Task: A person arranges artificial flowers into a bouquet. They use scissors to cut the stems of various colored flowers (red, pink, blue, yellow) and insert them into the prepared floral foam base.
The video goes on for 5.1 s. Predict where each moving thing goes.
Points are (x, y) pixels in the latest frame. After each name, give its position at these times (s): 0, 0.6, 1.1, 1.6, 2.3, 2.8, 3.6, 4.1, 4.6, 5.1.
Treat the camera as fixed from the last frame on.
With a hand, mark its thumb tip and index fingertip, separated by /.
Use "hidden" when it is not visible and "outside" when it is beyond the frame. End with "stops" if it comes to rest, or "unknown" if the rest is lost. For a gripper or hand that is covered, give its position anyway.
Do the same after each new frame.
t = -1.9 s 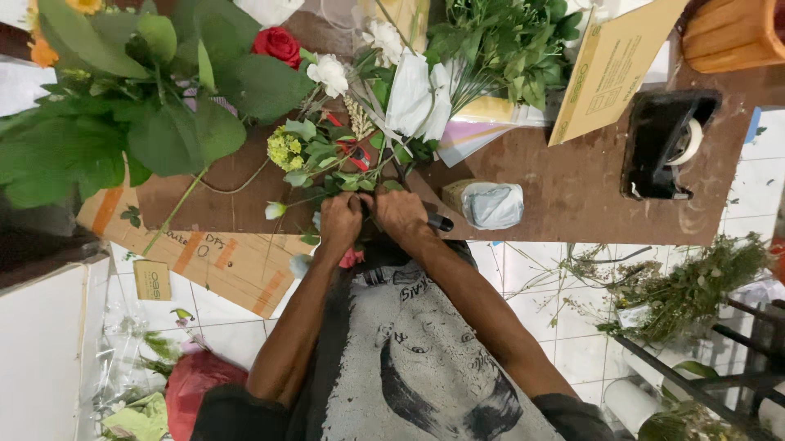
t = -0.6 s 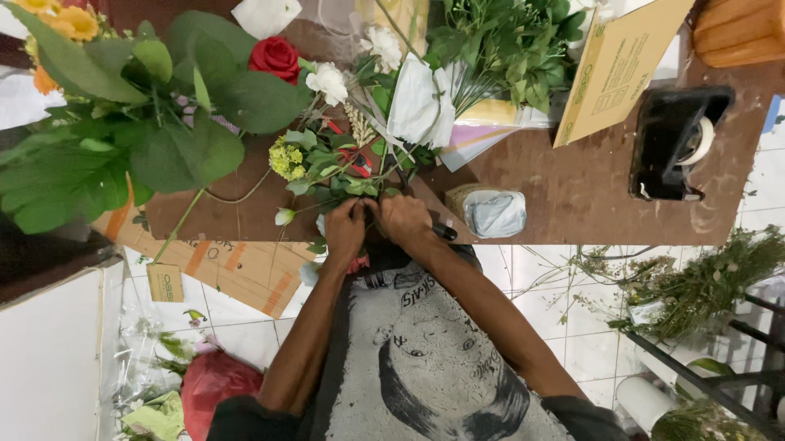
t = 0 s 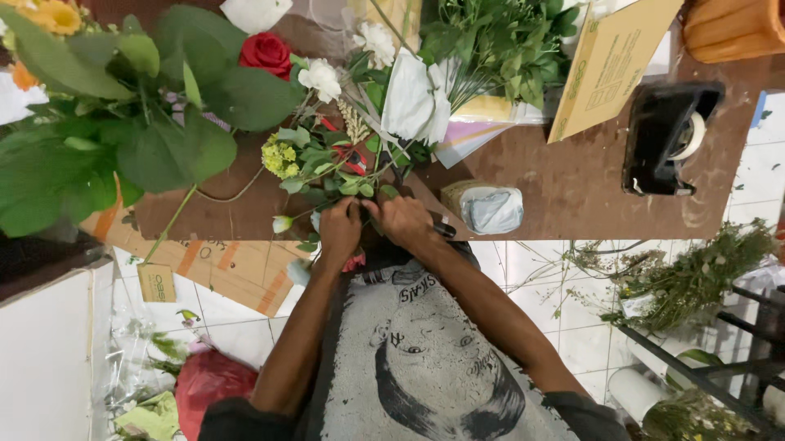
red utility knife: (347, 153) (347, 153) (347, 153) (347, 153) (347, 153) (347, 153) (367, 192) (375, 211) (362, 221) (364, 228)
black utility knife: (442, 227) (438, 231) (444, 231) (443, 229) (440, 231) (431, 220) (415, 202) stops
pale blue flower stem with leaves and bud: (334, 196) (332, 200) (337, 201) (337, 195) (336, 193) (310, 186) (311, 179) (324, 193) stops
left hand: (356, 206)/(361, 205) (355, 205)/(361, 206) (360, 205)/(360, 203) (360, 206)/(360, 202) (358, 204)/(360, 204) (330, 182)/(330, 175) (306, 168)/(310, 165) (347, 207)/(346, 184) (364, 209)/(378, 232) (363, 216)/(382, 223)
right hand: (362, 215)/(388, 219) (362, 203)/(385, 213) (368, 210)/(387, 210) (365, 208)/(389, 222) (365, 203)/(385, 215) (399, 185)/(414, 168) (375, 211)/(372, 212) (401, 234)/(391, 222) (376, 253)/(377, 236) (384, 261)/(377, 245)

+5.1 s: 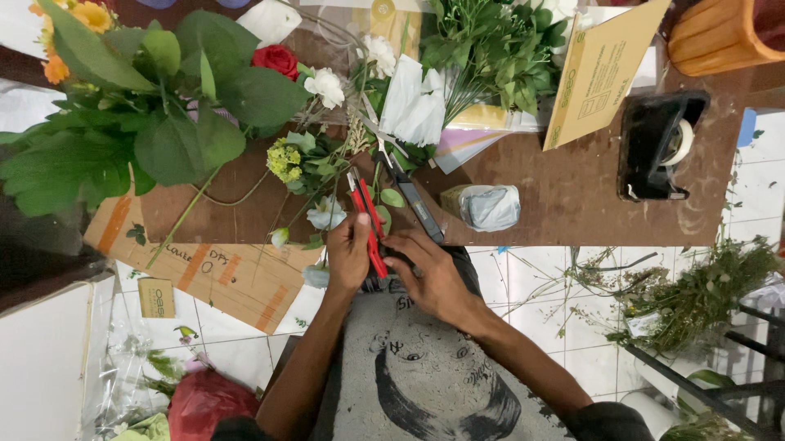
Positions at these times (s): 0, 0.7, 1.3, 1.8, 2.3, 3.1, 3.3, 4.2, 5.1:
red utility knife: (367, 224) (390, 248) (390, 252) (388, 263) (386, 249) (409, 199) (381, 194) (422, 211) (430, 230)
pale blue flower stem with leaves and bud: (329, 194) (329, 194) (329, 194) (329, 194) (329, 194) (325, 200) (331, 192) (326, 205) (330, 209)
left hand: (366, 215)/(384, 223) (387, 236)/(387, 260) (385, 242)/(388, 268) (375, 245)/(388, 276) (375, 235)/(386, 266) (325, 196)/(320, 196) (346, 189)/(345, 190) (352, 206)/(350, 204) (351, 215)/(354, 210)
right hand: (385, 254)/(379, 239) (397, 242)/(387, 224) (399, 251)/(391, 239) (407, 261)/(389, 252) (391, 257)/(385, 245) (400, 204)/(403, 213) (373, 197)/(377, 192) (358, 209)/(377, 212) (355, 212)/(378, 217)

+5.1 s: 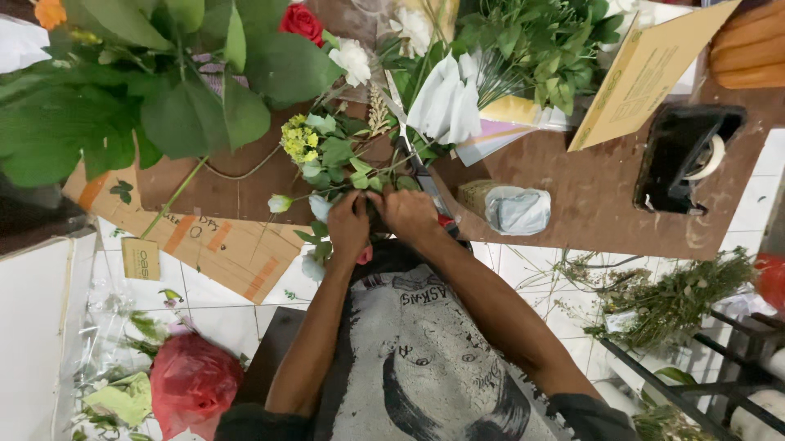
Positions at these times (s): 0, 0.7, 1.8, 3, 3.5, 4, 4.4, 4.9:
red utility knife: (444, 222) (436, 217) hidden (435, 212) (431, 211) (430, 217) (424, 215) (429, 220)
pale blue flower stem with leaves and bud: (341, 190) (343, 188) (376, 202) (366, 200) stops
left hand: (363, 197)/(365, 193) (363, 197)/(366, 197) (370, 195)/(373, 194) (358, 186)/(353, 182) (349, 180)/(355, 183) (353, 182)/(359, 187) (351, 183)/(356, 185) (355, 185)/(353, 179)
right hand: (369, 197)/(391, 203) (371, 197)/(387, 195) (418, 192)/(411, 203) (368, 190)/(380, 183) (361, 183)/(378, 180) (363, 189)/(381, 195) (363, 191)/(376, 204) (361, 188)/(377, 188)

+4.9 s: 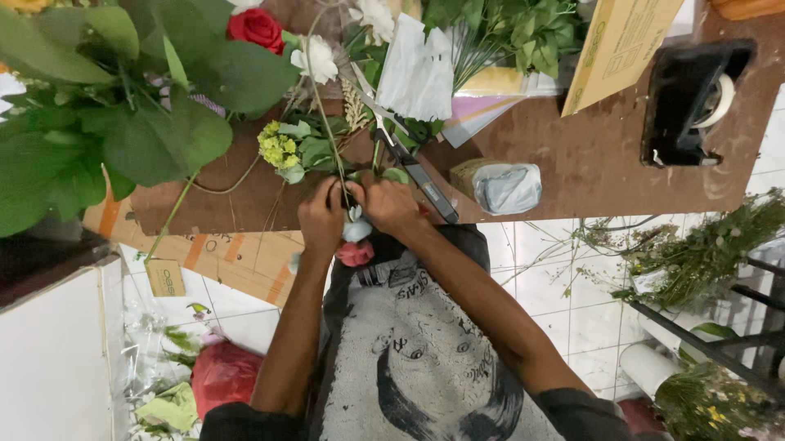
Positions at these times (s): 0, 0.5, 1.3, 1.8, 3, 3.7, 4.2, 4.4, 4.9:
red utility knife: (422, 209) (423, 213) (416, 214) (416, 211) (415, 219) (417, 228) (413, 218) (418, 214) (434, 202)
right hand: (347, 188)/(365, 184) (348, 195)/(364, 188) (357, 192)/(366, 201) (358, 191)/(363, 185) (343, 191)/(364, 190) (342, 183)/(363, 203) (343, 186)/(364, 193) (346, 183)/(360, 207) (360, 192)/(378, 188)

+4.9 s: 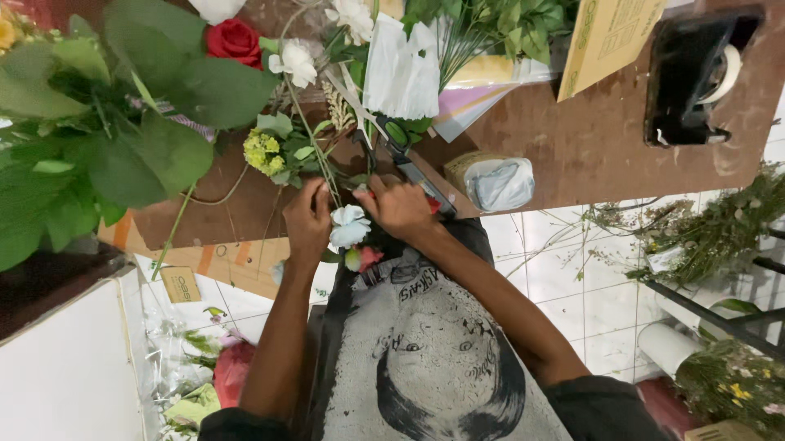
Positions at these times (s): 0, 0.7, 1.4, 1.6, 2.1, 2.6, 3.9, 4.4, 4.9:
red utility knife: (429, 203) (415, 195) (414, 195) (412, 197) (408, 209) (406, 207) hidden (357, 137) (373, 156)
pale blue flower stem with leaves and bud: (339, 202) (338, 198) (337, 198) (335, 197) (337, 194) (340, 196) (322, 186) (329, 192) (330, 196)
left hand: (324, 188)/(328, 182) (330, 185)/(332, 181) (328, 189)/(327, 188) (325, 188)/(326, 189) (333, 192)/(324, 183) (350, 193)/(338, 199) (311, 181)/(312, 175) (321, 180)/(319, 177) (331, 200)/(324, 185)
right hand: (355, 198)/(372, 192) (356, 198)/(365, 190) (350, 195)/(361, 185) (350, 197)/(360, 187) (351, 199)/(358, 204) (348, 189)/(355, 203) (370, 219)/(381, 220) (356, 158)/(370, 139) (312, 176)/(320, 174)

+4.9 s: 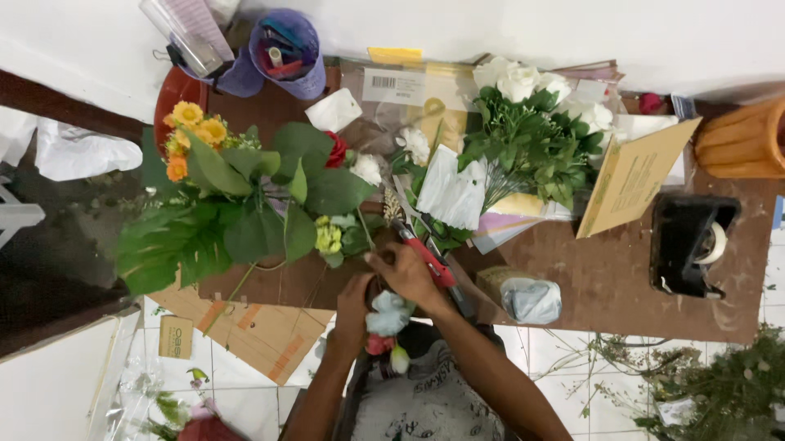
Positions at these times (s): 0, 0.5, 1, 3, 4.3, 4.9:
pale blue flower stem with leaves and bud: (380, 279) (392, 293) (390, 296) (293, 391) (331, 269) (332, 254)
left hand: (378, 283)/(376, 269) (376, 289)/(375, 284) (381, 284)/(382, 277) (220, 314)/(223, 316) (344, 277)/(340, 266) (338, 255)/(339, 248)
right hand: (373, 260)/(377, 259) (381, 264)/(386, 277) (402, 272)/(381, 250) (287, 399)/(264, 417) (423, 226)/(426, 213) (423, 238)/(428, 216)

